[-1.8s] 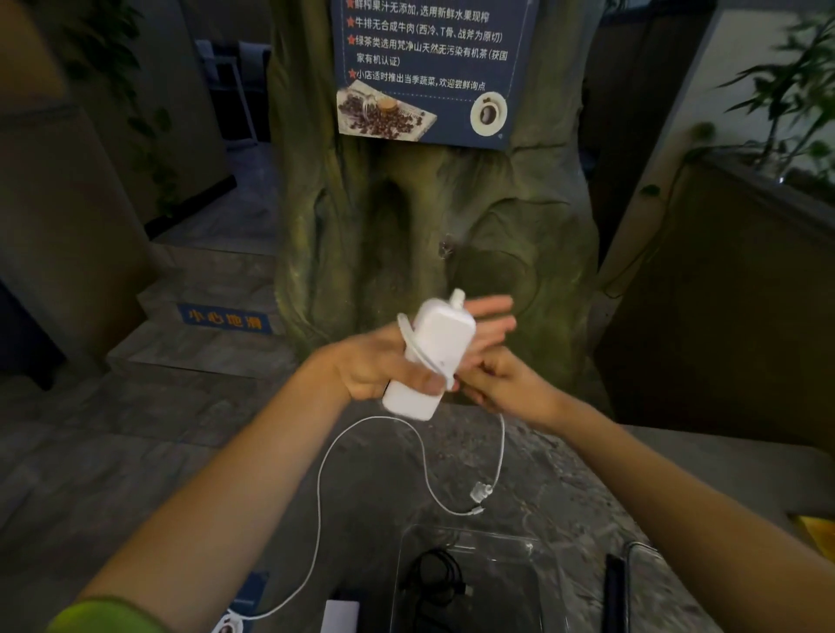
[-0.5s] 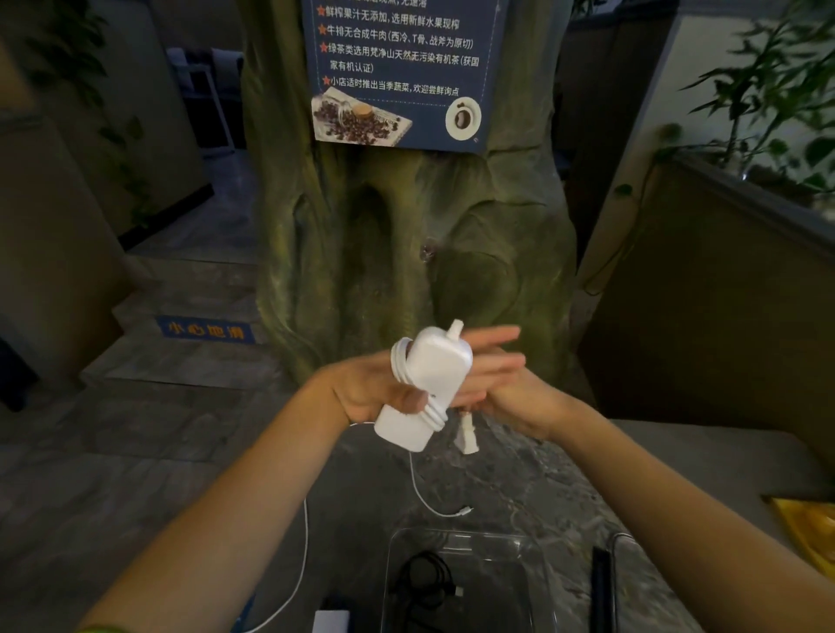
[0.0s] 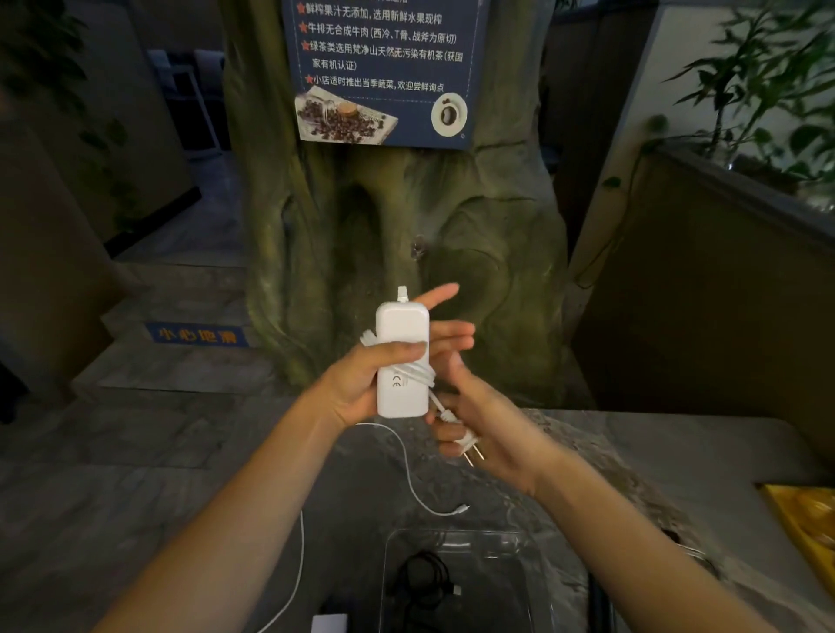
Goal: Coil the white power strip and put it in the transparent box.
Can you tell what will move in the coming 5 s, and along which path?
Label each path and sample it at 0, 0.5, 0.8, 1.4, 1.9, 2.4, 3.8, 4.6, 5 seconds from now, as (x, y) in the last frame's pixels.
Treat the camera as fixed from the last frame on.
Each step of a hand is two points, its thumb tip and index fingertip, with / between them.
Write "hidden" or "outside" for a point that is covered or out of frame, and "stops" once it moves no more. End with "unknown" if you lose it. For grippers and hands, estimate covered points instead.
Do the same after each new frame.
white power strip with cord: (402, 359) (389, 423) (393, 448) (406, 460) (405, 455) (426, 450) (425, 457) (425, 455) (374, 468)
left hand: (440, 350)/(464, 297) (435, 441)/(483, 435) (436, 446)/(489, 469) (423, 491)/(478, 496) (426, 441)/(456, 438) (405, 387)/(414, 391) (390, 400)/(416, 412) (443, 425)/(436, 405) (382, 420)/(384, 431)
right hand: (440, 354)/(405, 384) (427, 422)/(402, 435) (435, 423)/(409, 420) (437, 444)/(416, 457) (464, 429)/(455, 438) (476, 418)/(469, 432) (468, 446)/(458, 429) (452, 464)/(449, 449) (508, 450)/(495, 453)

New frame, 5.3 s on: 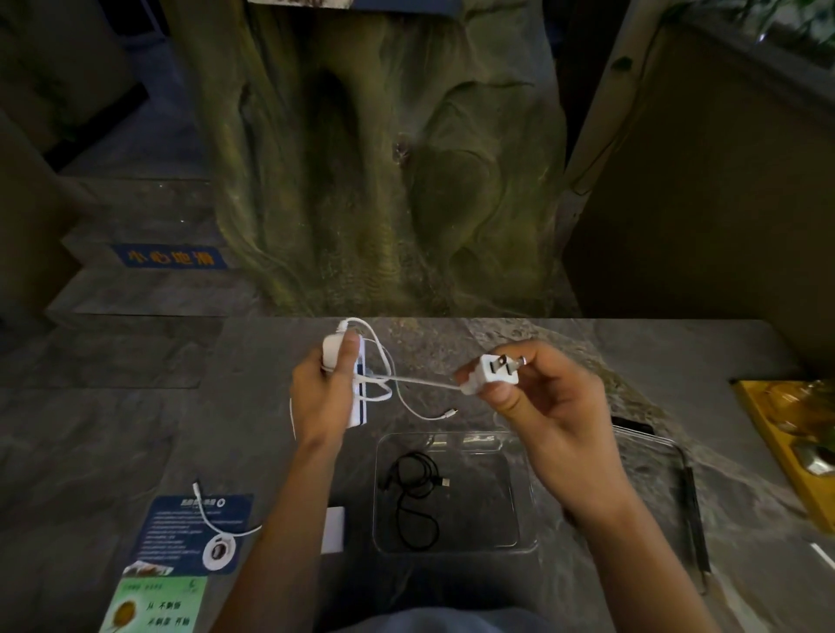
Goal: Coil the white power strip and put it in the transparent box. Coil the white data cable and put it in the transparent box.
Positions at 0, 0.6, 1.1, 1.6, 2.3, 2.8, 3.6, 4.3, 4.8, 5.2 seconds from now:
white power strip with cord: (351, 377) (428, 414) (428, 420) (469, 464) (484, 475) (483, 464) (479, 471) (475, 469) stops
left hand: (363, 331)/(364, 352) (394, 342)/(458, 381) (403, 393)/(423, 406) (473, 444)/(464, 436) (488, 458)/(490, 459) (488, 460)/(479, 461) (465, 447)/(458, 450) (461, 452)/(449, 451) (457, 465)/(451, 453) (433, 442)/(430, 425)
right hand: (481, 377)/(477, 371) (452, 325)/(466, 322) (466, 423)/(454, 433) (479, 479)/(467, 482) (481, 485)/(471, 475) (487, 488)/(470, 468) (484, 498)/(495, 453) (476, 510)/(492, 460) (480, 506)/(492, 457) (474, 471)/(478, 436)

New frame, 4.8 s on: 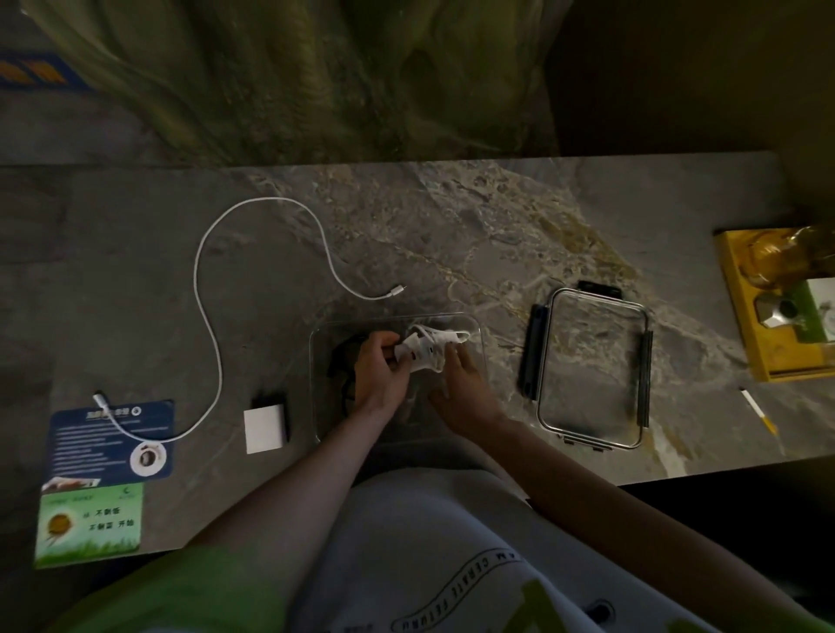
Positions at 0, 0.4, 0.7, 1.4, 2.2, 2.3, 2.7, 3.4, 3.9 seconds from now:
white data cable: (196, 264) (196, 264) (196, 264) (196, 264) (195, 281) (198, 271) (265, 211) (332, 237) (347, 211)
left hand: (405, 353)/(397, 340) (372, 338)/(368, 317) (287, 368)/(267, 339) (153, 452)/(149, 412) (122, 441)/(134, 459) (98, 425)/(122, 448) (128, 339)/(154, 360) (215, 186)/outside (295, 282)/(314, 120)
right hand: (430, 394)/(444, 341) (421, 367)/(426, 325) (351, 386)/(354, 328) (201, 432)/(185, 396) (165, 378)/(174, 375) (149, 354)/(154, 354) (190, 198)/(181, 207) (311, 297)/(301, 301) (312, 201)/(286, 182)

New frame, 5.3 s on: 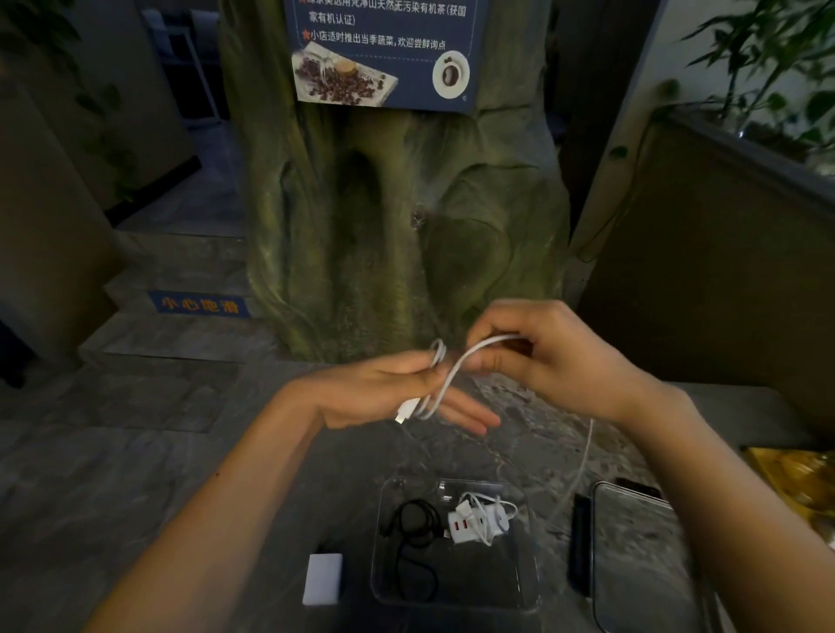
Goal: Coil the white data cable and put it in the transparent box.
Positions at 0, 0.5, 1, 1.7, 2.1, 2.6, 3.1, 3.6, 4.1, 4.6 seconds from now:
white data cable: (444, 376) (442, 342) (420, 325) (435, 322) (435, 341) (453, 361) (442, 350) (446, 353) (444, 351) (432, 356)
left hand: (455, 370)/(489, 373) (469, 330)/(501, 296) (449, 342)/(462, 308) (457, 301)/(480, 267) (469, 352)/(479, 360) (461, 325)/(449, 367) (441, 308)/(438, 343) (437, 308)/(434, 348) (428, 313)/(447, 338) (411, 315)/(422, 335)
right hand: (466, 358)/(464, 352) (456, 350)/(451, 366) (462, 372)/(457, 374) (456, 369)/(444, 370) (464, 396)/(458, 396) (481, 327)/(473, 327) (477, 315)/(470, 330) (468, 337)/(458, 327) (448, 371)/(455, 340) (484, 355)/(486, 355)

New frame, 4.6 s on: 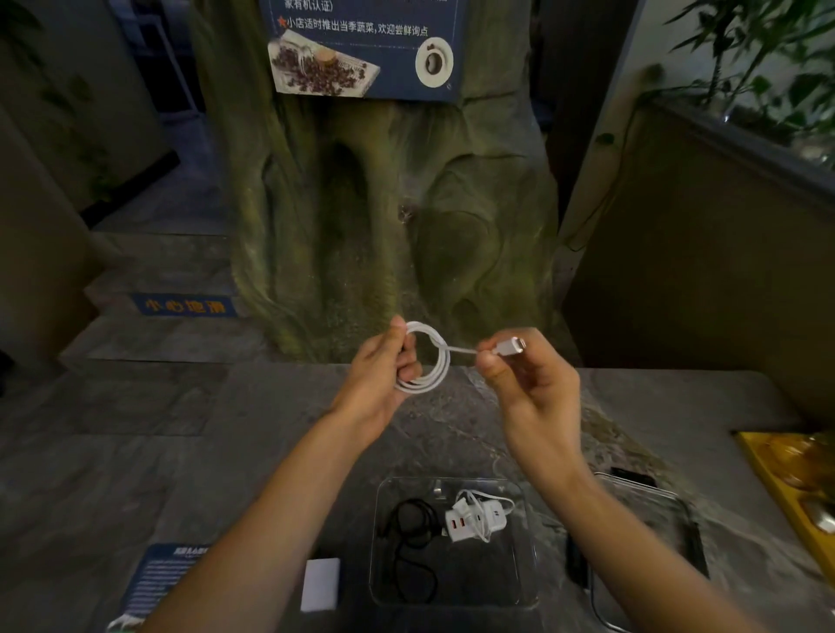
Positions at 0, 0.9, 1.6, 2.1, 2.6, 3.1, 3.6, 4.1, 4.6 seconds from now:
white data cable: (424, 356) (450, 354) (460, 367) (461, 366) (459, 374) (456, 369) (462, 372) (468, 381) (482, 377)
left hand: (401, 316)/(413, 336) (432, 310)/(442, 346) (426, 344)/(444, 350) (460, 358)/(442, 346) (465, 371)/(467, 365) (453, 363)/(437, 332) (455, 361)/(452, 341) (473, 416)/(472, 377) (440, 377)/(453, 378)
right hand: (478, 356)/(479, 357) (462, 352)/(457, 329) (477, 365)/(468, 348) (477, 368)/(468, 346) (471, 374)/(461, 352) (470, 366)/(463, 345) (471, 368)/(467, 349) (482, 375)/(473, 357) (497, 371)/(492, 358)

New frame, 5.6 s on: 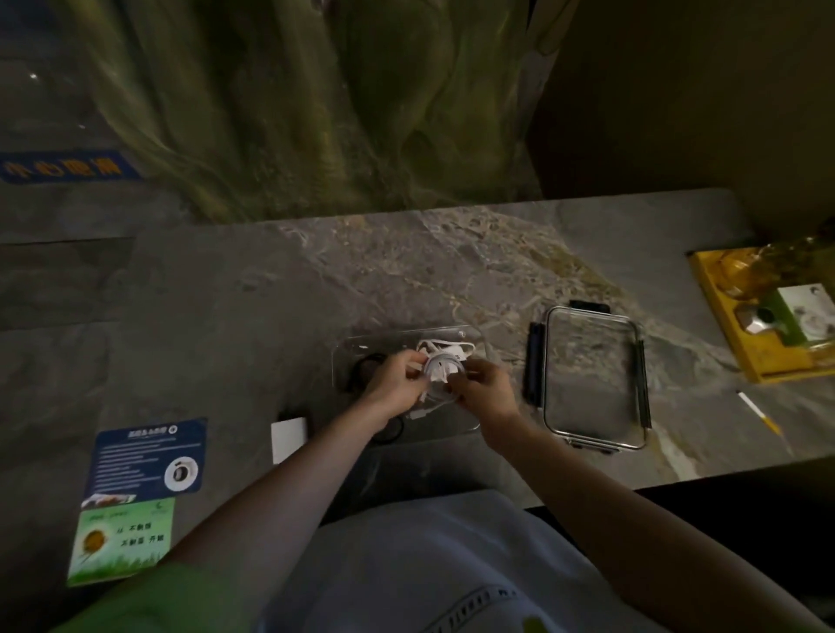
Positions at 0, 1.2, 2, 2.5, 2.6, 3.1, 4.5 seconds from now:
white data cable: (442, 372) (447, 407) (449, 410) (448, 407) (448, 407) (450, 409) (462, 404)
left hand: (431, 376)/(429, 361) (441, 404)/(442, 404) (435, 396)/(430, 392) (450, 415)/(444, 379) (448, 417)/(444, 377) (450, 412)/(446, 404) (451, 403)/(449, 404)
right hand: (448, 381)/(448, 372) (451, 405)/(449, 406) (467, 410)/(458, 392) (460, 413)/(458, 411) (462, 415)/(460, 416) (465, 416)/(454, 412) (472, 416)/(464, 406)

